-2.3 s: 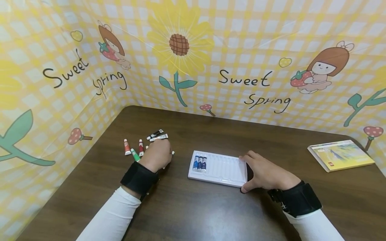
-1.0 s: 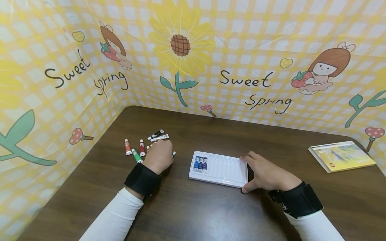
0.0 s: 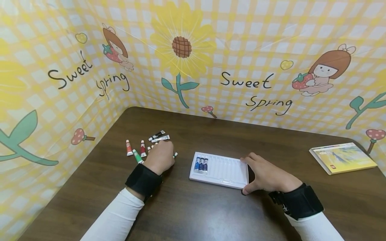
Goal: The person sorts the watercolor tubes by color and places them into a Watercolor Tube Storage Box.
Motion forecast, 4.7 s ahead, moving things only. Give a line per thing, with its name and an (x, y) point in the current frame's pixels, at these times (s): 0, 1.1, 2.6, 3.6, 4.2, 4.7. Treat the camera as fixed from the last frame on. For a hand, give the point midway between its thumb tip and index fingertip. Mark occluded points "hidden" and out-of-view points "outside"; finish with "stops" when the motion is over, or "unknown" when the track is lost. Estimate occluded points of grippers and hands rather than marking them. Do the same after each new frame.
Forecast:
left hand: (164, 157) (168, 157) (208, 158) (210, 156) (204, 160) (204, 161)

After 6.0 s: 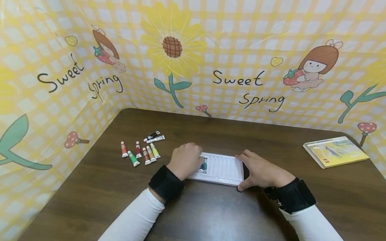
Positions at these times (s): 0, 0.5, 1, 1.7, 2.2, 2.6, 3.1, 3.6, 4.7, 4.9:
left hand: (196, 155) (159, 145) (130, 155) (129, 156) (126, 155) (126, 155) (121, 155) (122, 156) stops

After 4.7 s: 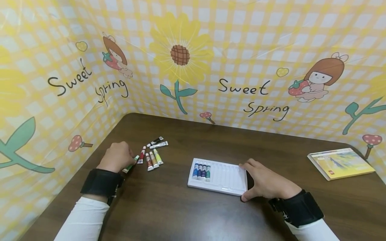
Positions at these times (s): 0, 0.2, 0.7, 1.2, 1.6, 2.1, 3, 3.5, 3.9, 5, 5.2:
light green paint tube: (131, 165) (131, 165) (131, 164) (131, 164) (133, 163) (133, 162) (134, 157) (150, 157) (169, 161) (212, 168) (218, 167)
left hand: (127, 161) (127, 162) (127, 162) (126, 162) (127, 162) (129, 161) (128, 158) (146, 157) (162, 161) (206, 168) (211, 166)

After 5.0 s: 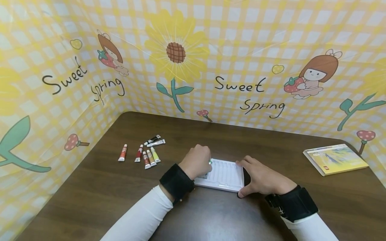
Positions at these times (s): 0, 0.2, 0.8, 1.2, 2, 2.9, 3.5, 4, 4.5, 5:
left hand: (203, 166) (208, 164) (208, 163) (205, 162) (204, 167) (203, 165) (169, 137) (139, 142) (137, 149) (134, 148)

